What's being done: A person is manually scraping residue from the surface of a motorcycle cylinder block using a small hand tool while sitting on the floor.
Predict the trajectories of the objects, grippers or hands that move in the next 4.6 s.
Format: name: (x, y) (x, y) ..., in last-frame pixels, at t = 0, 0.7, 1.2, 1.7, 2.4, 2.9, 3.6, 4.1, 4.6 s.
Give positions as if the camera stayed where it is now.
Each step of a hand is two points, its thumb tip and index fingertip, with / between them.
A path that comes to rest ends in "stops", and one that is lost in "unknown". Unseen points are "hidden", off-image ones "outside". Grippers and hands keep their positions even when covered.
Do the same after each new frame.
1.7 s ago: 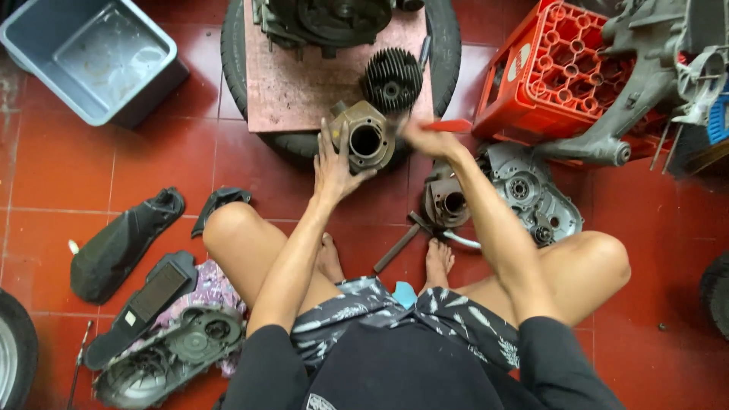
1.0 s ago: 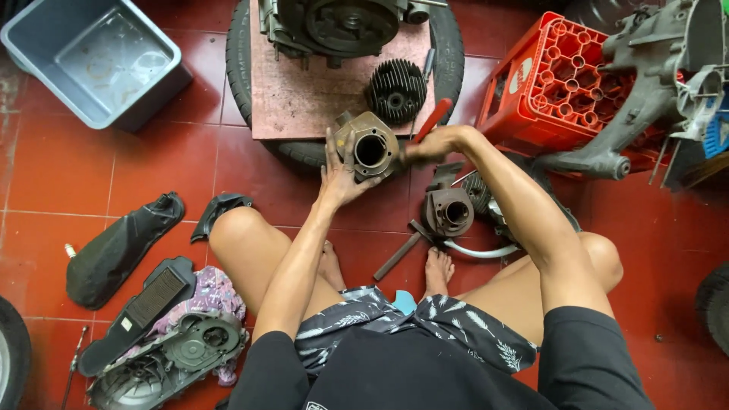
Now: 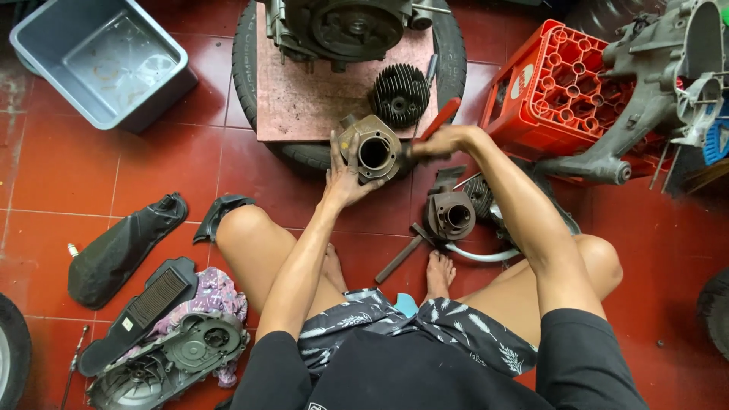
red-handled wire brush: (437, 122) (465, 156) (388, 95) (382, 96) stops
small dark piece of sandpaper: (406, 154) (418, 159) (420, 147) (425, 138) (424, 133) (406, 141) stops
left hand: (384, 184)/(356, 133) (421, 170)/(426, 133) (373, 119)/(365, 115) (368, 120)/(361, 117) stops
right hand: (410, 148)/(427, 158) (420, 158)/(430, 181) (422, 138)/(412, 129) (421, 139)/(415, 105) (407, 131)/(409, 126) (392, 145)/(392, 134) (392, 148)/(402, 142) stops

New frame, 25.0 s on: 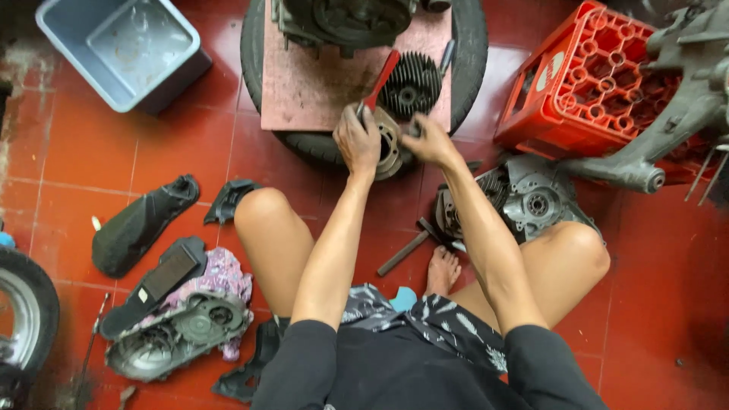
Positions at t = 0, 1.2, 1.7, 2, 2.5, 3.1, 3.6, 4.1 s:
small dark piece of sandpaper: (411, 129) (411, 146) (410, 130) (407, 127) (412, 147) (411, 130) (412, 143) (408, 123)

